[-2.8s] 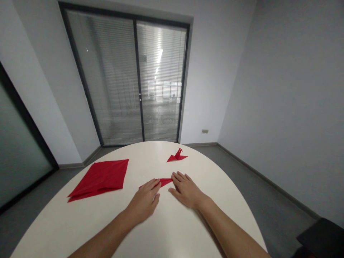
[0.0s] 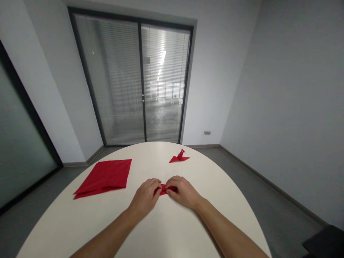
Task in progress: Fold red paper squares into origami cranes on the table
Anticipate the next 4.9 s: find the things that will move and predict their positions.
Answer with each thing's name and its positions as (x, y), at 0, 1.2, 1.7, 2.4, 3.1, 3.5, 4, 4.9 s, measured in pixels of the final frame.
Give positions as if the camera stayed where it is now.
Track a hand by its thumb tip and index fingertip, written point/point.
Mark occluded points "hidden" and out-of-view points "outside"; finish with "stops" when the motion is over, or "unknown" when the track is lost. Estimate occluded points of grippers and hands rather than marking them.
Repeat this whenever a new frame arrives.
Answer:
left hand: (159, 189)/(162, 190) (158, 187)/(162, 190) (156, 186)/(159, 188) (155, 184)/(159, 185) (163, 191)/(165, 188) (162, 190)/(164, 191) (162, 192)/(164, 193) (163, 203)/(168, 186)
right hand: (169, 191)/(165, 190) (174, 190)/(170, 190) (175, 188)/(173, 188) (177, 187)/(172, 182) (169, 193)/(167, 192) (169, 194)/(168, 192) (170, 192)/(168, 192) (169, 193)/(174, 178)

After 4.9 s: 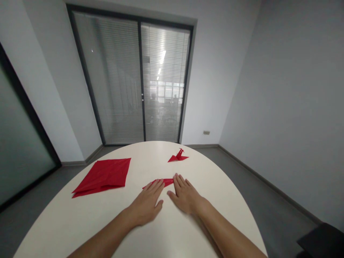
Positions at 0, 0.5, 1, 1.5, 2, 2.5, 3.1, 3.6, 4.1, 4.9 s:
red origami paper crane: (164, 182) (164, 182) (162, 178) (162, 178) (164, 181) (165, 187) (165, 188) (166, 188) (166, 190) (163, 189)
left hand: (161, 201)/(167, 185) (160, 195)/(162, 181) (161, 187)/(157, 174) (160, 187)/(160, 176) (161, 187)/(166, 183) (158, 190)/(166, 186) (158, 191)/(166, 183) (161, 190)/(166, 185) (159, 184)/(163, 183) (159, 183)/(160, 170)
right hand: (168, 191)/(172, 177) (165, 190)/(167, 177) (164, 184)/(167, 172) (163, 186)/(166, 173) (169, 187)/(163, 176) (172, 187)/(162, 180) (174, 188)/(165, 181) (171, 185)/(166, 184) (169, 183)/(170, 188) (166, 179)/(170, 186)

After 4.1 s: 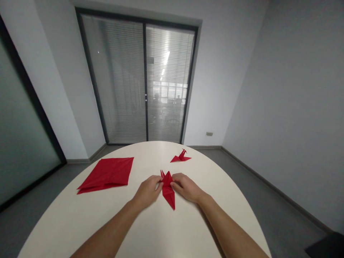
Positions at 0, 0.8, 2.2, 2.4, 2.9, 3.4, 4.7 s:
red origami paper crane: (168, 189) (165, 189) (165, 189) (167, 185) (164, 176) (167, 173) (170, 181)
left hand: (161, 183)/(165, 183) (161, 182)/(162, 169) (158, 183)/(164, 181) (158, 185)/(168, 179) (159, 180)/(164, 174) (165, 174)/(165, 173) (170, 180)/(166, 178)
right hand: (171, 183)/(172, 188) (168, 179)/(172, 186) (167, 182)/(164, 182) (169, 179)/(166, 180) (171, 181)/(165, 174) (171, 173)/(168, 172) (173, 181)/(171, 179)

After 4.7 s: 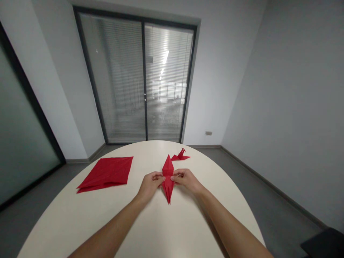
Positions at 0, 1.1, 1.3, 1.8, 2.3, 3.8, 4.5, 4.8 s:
red origami paper crane: (168, 178) (170, 188) (170, 188) (171, 187) (173, 187) (168, 170) (166, 173) (166, 173)
right hand: (171, 178)/(170, 177) (170, 179)/(168, 177) (171, 181)/(169, 173) (170, 180)/(169, 177) (169, 181)/(168, 180) (170, 174)/(169, 170) stops

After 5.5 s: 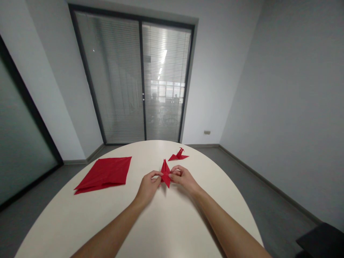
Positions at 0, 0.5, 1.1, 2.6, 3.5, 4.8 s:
right hand: (169, 175)/(172, 172) (169, 177)/(172, 172) (168, 177)/(168, 171) (167, 176)/(169, 175) stops

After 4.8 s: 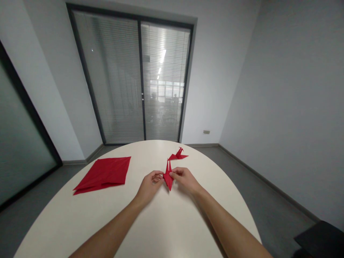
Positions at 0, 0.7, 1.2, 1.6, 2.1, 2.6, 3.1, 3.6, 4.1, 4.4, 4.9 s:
right hand: (169, 173)/(169, 176) (174, 167)/(171, 160) (175, 166)/(174, 166) (173, 169)/(174, 170) (173, 170)/(172, 168) (172, 169)/(173, 174) (173, 168)/(173, 168) (173, 170)/(170, 170) (173, 170)/(174, 170) (172, 170)/(173, 168) (171, 170)/(171, 167)

